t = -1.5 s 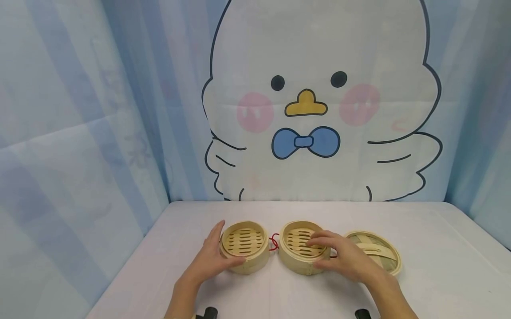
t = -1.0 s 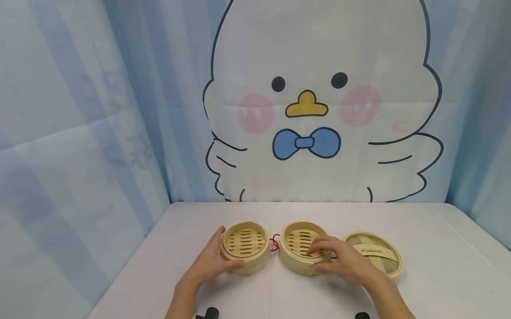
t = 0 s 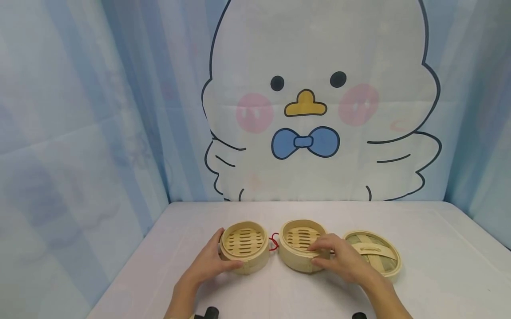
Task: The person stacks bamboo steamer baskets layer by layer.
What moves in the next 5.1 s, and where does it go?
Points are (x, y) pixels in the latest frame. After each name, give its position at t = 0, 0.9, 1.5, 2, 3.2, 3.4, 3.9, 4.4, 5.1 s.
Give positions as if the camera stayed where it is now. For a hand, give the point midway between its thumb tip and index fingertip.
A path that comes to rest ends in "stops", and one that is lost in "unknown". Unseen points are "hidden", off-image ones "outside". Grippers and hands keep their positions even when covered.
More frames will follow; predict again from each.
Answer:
bamboo steamer basket with red handles: (303, 245) (304, 239) (303, 234) (298, 228) (276, 221) (270, 221) (255, 224) (243, 229) (241, 232)
right hand: (310, 255) (310, 249) (310, 244) (305, 240) (284, 231) (277, 231) (262, 233) (251, 238) (247, 242)

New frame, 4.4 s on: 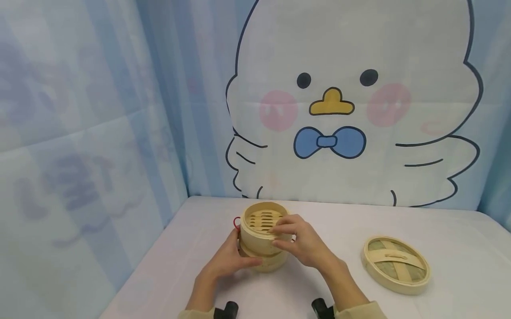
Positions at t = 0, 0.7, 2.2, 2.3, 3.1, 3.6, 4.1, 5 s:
left hand: (255, 238) (257, 237) (244, 230) (244, 228) (252, 227) stops
right hand: (273, 238) (268, 241) (285, 228) (292, 227) (345, 228) (374, 239) (393, 249) (390, 253)

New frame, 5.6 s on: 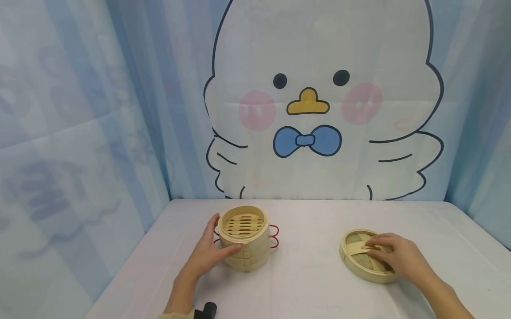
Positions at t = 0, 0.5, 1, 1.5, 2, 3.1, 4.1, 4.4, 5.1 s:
woven bamboo steamer lid: (370, 255) (370, 254) (365, 248) (356, 241) (345, 234) (310, 216) (291, 210) (284, 208) (260, 209)
right hand: (366, 248) (366, 247) (363, 241) (355, 234) (346, 227) (313, 209) (295, 204) (286, 202) (263, 202)

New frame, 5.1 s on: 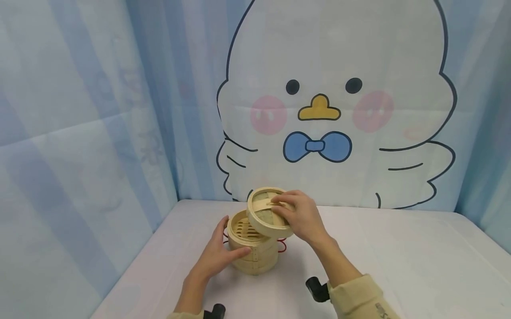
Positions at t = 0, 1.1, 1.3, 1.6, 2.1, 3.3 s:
woven bamboo steamer lid: (271, 212) (252, 217) stops
right hand: (274, 205) (255, 210) (253, 211) (251, 212) (250, 212) (307, 211)

